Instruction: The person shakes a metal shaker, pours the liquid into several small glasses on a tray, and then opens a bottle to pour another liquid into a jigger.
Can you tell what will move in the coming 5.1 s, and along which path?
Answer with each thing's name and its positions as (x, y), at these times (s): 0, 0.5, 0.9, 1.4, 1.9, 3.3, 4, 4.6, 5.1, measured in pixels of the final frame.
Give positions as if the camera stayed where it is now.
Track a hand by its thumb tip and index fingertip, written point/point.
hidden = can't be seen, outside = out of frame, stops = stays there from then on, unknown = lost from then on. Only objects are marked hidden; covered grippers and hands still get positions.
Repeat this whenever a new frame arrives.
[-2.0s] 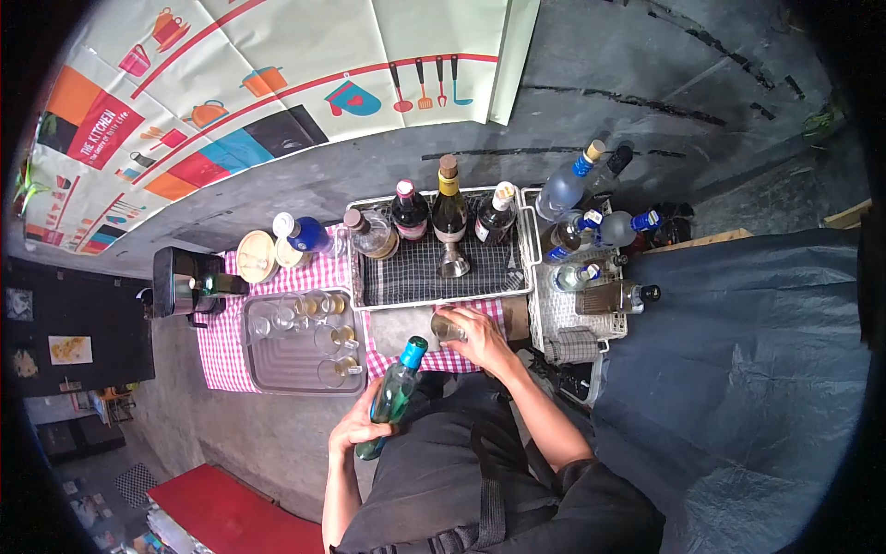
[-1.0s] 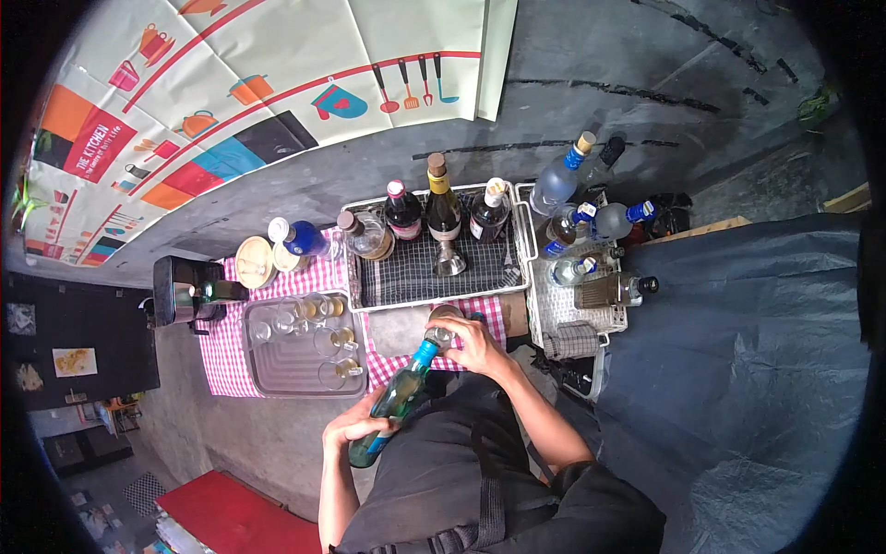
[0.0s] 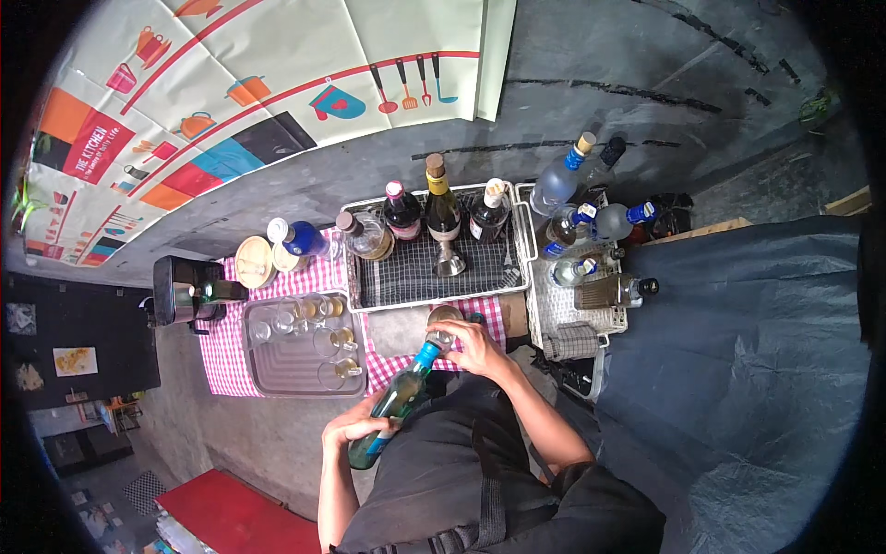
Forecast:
right hand: (448, 354)/(431, 327) (448, 354)/(431, 327) (449, 353)/(431, 327) (450, 354)/(433, 326) (453, 343)/(445, 309) (452, 351)/(432, 325) (451, 354)/(432, 328) (451, 354)/(432, 328) (448, 353)/(441, 320)

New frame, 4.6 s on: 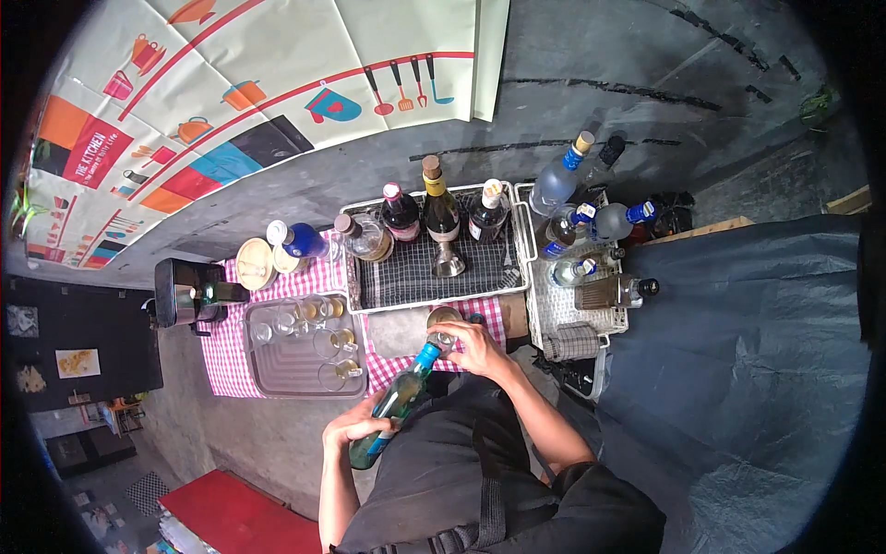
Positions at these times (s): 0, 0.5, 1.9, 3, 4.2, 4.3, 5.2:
right hand: (450, 355)/(432, 329) (448, 353)/(440, 321) (449, 350)/(433, 322) (450, 352)/(433, 326) (454, 341)/(438, 309) (453, 342)/(438, 314) (452, 346)/(433, 323)

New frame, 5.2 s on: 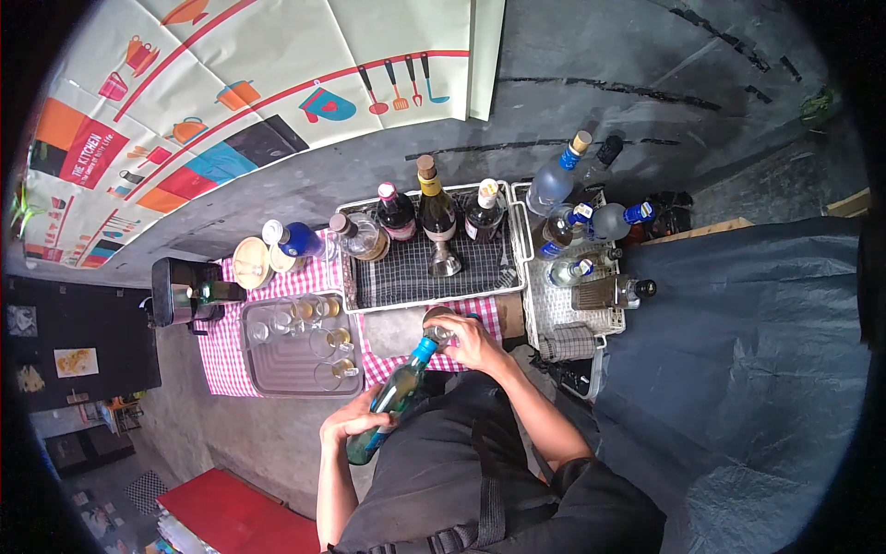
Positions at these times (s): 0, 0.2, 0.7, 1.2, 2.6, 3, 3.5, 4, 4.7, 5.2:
right hand: (448, 346)/(429, 323) (448, 346)/(428, 324) (443, 351)/(431, 322) (452, 342)/(444, 309) (451, 347)/(430, 325) (451, 349)/(430, 325) (451, 350)/(431, 327) (451, 350)/(431, 327) (444, 354)/(436, 323) (450, 341)/(438, 305)

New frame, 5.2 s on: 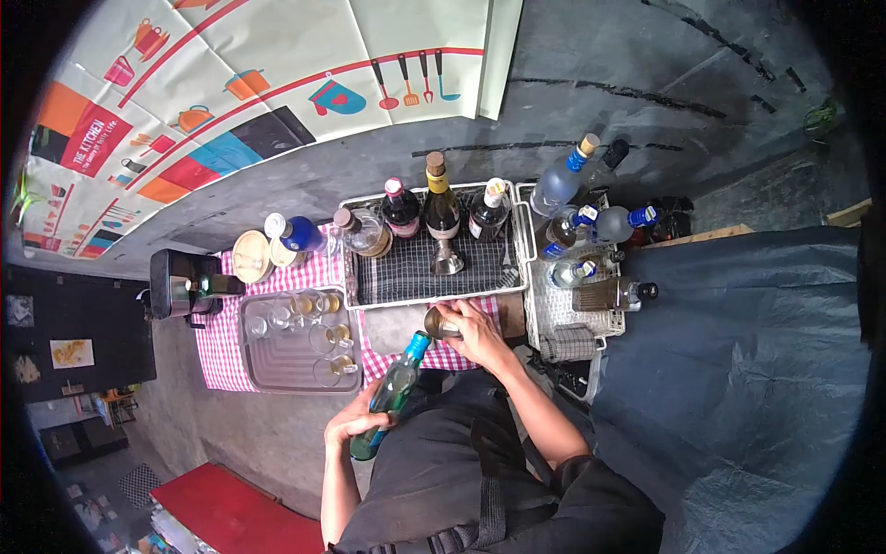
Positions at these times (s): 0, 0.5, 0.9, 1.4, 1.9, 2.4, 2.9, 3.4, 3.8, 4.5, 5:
green glass bottle with blue neck: (392, 392) (392, 392) (394, 393) (394, 396) (394, 397) (389, 390) (389, 392) (391, 390) (391, 388) (388, 394) (375, 401)
clear measuring shot glass: (447, 327) (445, 328) (442, 330) (441, 333) (441, 333) (452, 326) (446, 328) (448, 328) (473, 274) (474, 262) (473, 262)
left hand: (395, 423)/(388, 378) (395, 423)/(388, 378) (394, 424)/(389, 381) (395, 424)/(390, 388) (393, 425)/(388, 388) (391, 423)/(386, 375) (391, 425)/(385, 373) (398, 422)/(389, 375) (398, 424)/(383, 366) (396, 429)/(383, 376) (379, 439)/(374, 380)
right hand: (451, 340)/(440, 303) (450, 340)/(436, 312) (450, 344)/(432, 319) (454, 347)/(431, 325) (452, 348)/(431, 325) (445, 346)/(442, 308) (451, 340)/(437, 302) (451, 341)/(437, 302) (462, 292)/(466, 262) (475, 274)/(486, 258) (477, 319)/(483, 302)

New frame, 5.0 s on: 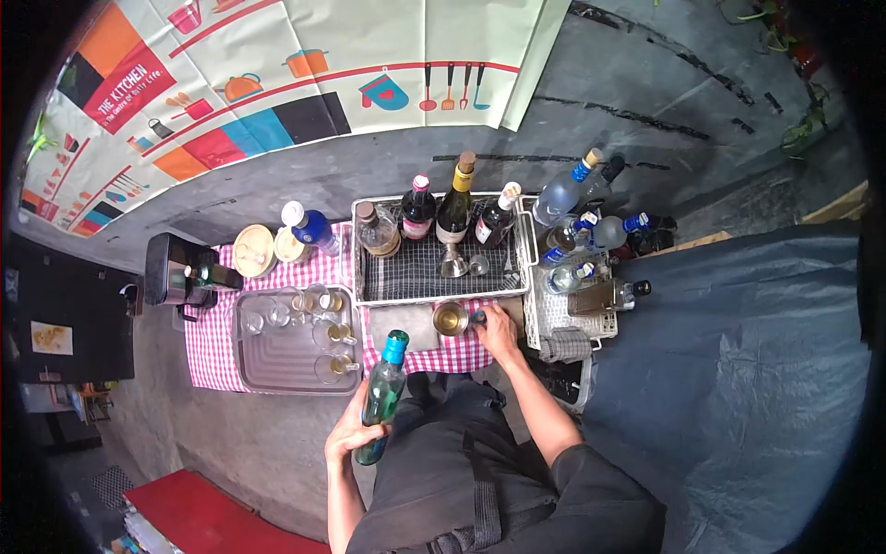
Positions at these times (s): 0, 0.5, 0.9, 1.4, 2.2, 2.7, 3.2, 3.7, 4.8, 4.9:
green glass bottle with blue neck: (382, 396) (403, 393) (419, 414) (447, 435) (509, 486) (514, 466) (547, 404) (589, 336) (554, 305) (555, 301)
blue bottle cap: (479, 317) (458, 335) (463, 382) (490, 418) (552, 475) (570, 455) (600, 401) (625, 350) (573, 307) (573, 302)
left hand: (388, 432)/(380, 376) (404, 432)/(403, 367) (414, 459)/(425, 392) (435, 475)/(451, 418) (495, 507)/(502, 453) (496, 488)/(508, 430) (528, 425)/(545, 378) (564, 350)/(560, 310) (542, 324)/(533, 290) (542, 323)/(528, 289)
right hand: (476, 324)/(482, 307) (459, 338)/(467, 322) (464, 377)/(460, 361) (494, 400)/(479, 395) (550, 464)/(529, 448) (541, 466)/(536, 449) (569, 413)/(581, 392) (604, 340)/(620, 333) (562, 306)/(579, 297) (563, 301)/(580, 293)

